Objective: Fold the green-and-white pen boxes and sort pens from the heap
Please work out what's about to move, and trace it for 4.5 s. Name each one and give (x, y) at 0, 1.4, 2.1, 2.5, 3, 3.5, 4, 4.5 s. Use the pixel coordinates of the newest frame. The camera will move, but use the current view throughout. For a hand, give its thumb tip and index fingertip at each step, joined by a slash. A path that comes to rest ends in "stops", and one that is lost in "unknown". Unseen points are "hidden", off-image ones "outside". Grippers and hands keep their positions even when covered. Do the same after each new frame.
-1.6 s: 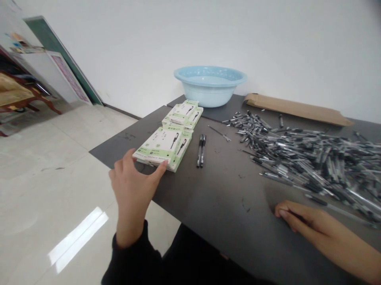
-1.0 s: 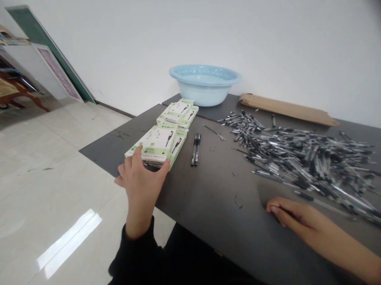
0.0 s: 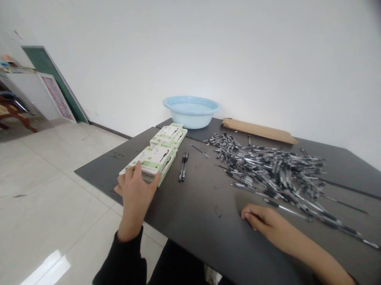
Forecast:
green-and-white pen box: (154, 159) (164, 160) stops
clear pen barrel with black grip: (256, 216) (275, 200) (287, 189) (278, 184) (246, 176) (242, 178) (248, 171) (254, 174)
thin black ink refill: hidden hidden hidden hidden (249, 189) (242, 185) (243, 194) (252, 195)
left hand: (156, 171)/(139, 162) (247, 170)/(243, 179) (267, 180)/(264, 183) (286, 191)/(279, 195) (254, 160)/(252, 168) (250, 162)/(252, 171) (255, 160)/(254, 170) (263, 170)/(259, 178)
right hand: (244, 213)/(247, 226) (283, 205)/(275, 203) (283, 187)/(281, 186) (283, 189)/(288, 187) (264, 192)/(258, 189) (253, 192)/(250, 190) (254, 200)/(253, 200) (261, 207)/(260, 211)

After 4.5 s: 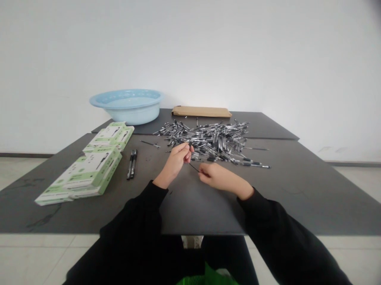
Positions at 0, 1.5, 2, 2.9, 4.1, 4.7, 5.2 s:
clear pen barrel with black grip: (188, 150) (156, 145) (180, 153) (197, 163) (200, 167) (198, 163) (189, 154)
thin black ink refill: (195, 168) (209, 169) (232, 150) (230, 152) (222, 157) (209, 154) hidden
left hand: (192, 145)/(193, 153) (153, 133)/(148, 143) (185, 144)/(182, 154) (202, 161)/(201, 170) (206, 165)/(204, 174) (203, 159)/(203, 167) (195, 149)/(196, 157)
right hand: (201, 175)/(202, 178) (200, 171)/(203, 172) (217, 147)/(214, 153) (222, 143)/(218, 153) (211, 152)/(211, 162) (215, 155)/(215, 148) (245, 145)/(242, 143)

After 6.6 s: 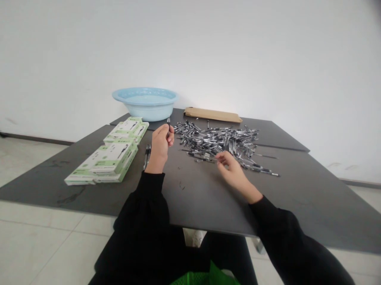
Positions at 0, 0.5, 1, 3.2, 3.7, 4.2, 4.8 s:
clear pen barrel with black grip: (168, 129) (169, 128) (171, 128) hidden hidden (187, 141) (206, 152)
small silver pen tip: hidden hidden hidden hidden hidden (198, 165) (227, 152)
right hand: (220, 164)/(217, 158) (208, 162)/(206, 157) (243, 147)/(244, 143) (171, 150)/(170, 151) (173, 163)/(170, 168) (200, 167)/(196, 169) (222, 154)/(223, 154)

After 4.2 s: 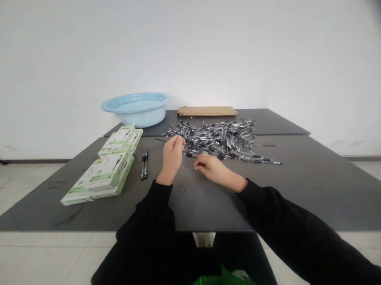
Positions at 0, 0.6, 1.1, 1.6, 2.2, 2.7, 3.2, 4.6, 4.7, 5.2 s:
clear pen barrel with black grip: (181, 143) (201, 151) (208, 156) (209, 156) (209, 156) (208, 156) (207, 154) (209, 156) (209, 155) (204, 153)
small silver pen tip: (195, 166) (220, 150) (222, 146) (218, 149) (218, 149) (222, 147) (211, 171) (221, 147) (222, 146) (211, 166)
left hand: (185, 138)/(186, 147) (206, 147)/(205, 157) (215, 154)/(212, 164) (215, 154)/(212, 164) (214, 154)/(212, 163) (213, 152)/(211, 162) (209, 151)/(210, 160) (213, 154)/(212, 163) (212, 154)/(211, 163) (208, 151)/(207, 160)
right hand: (199, 168)/(194, 170) (219, 150)/(220, 150) (222, 146)/(221, 145) (220, 149)/(218, 148) (219, 149)/(218, 148) (221, 148)/(223, 150) (212, 172)/(211, 173) (221, 146)/(221, 148) (222, 145)/(222, 147) (213, 166)/(213, 167)

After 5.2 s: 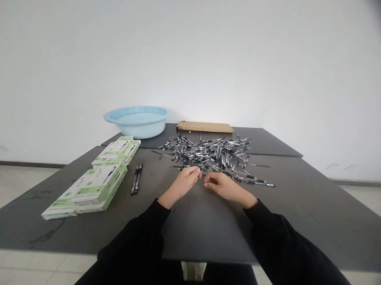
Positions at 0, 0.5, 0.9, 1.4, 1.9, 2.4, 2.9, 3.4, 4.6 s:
clear pen barrel with black grip: (198, 171) (197, 172) (197, 172) (199, 172) (200, 174) (202, 175) (203, 176) (205, 176) (199, 187)
small silver pen tip: (205, 184) (201, 189) (202, 188) (203, 190) (218, 165) (214, 168) (213, 171) (210, 174) (210, 173)
left hand: (201, 169)/(200, 179) (200, 170)/(199, 179) (200, 168)/(199, 179) (201, 169)/(200, 179) (203, 171)/(201, 180) (205, 174)/(203, 183) (205, 176)/(203, 184) (208, 178)/(203, 186) (207, 177)/(209, 184)
right hand: (206, 185)/(206, 187) (203, 191)/(201, 192) (204, 189)/(203, 190) (206, 191)/(205, 192) (216, 165)/(217, 165) (213, 169)/(213, 167) (212, 171)/(213, 171) (210, 175)/(211, 174) (209, 171)/(209, 172)

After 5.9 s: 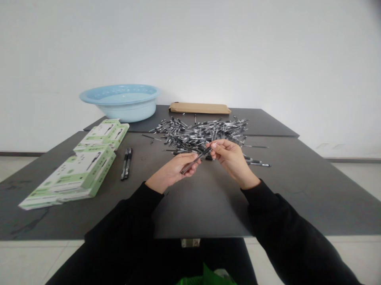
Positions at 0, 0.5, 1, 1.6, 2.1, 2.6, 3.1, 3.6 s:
clear pen barrel with black grip: (196, 161) (200, 162) (199, 164) (203, 161) (204, 157) (202, 158) stops
left hand: (199, 155)/(199, 163) (203, 161)/(205, 166) (204, 162)/(203, 166) (205, 162)/(209, 169) (207, 162)/(204, 165) (205, 158)/(202, 162) (203, 156)/(200, 163) (202, 155)/(204, 165)

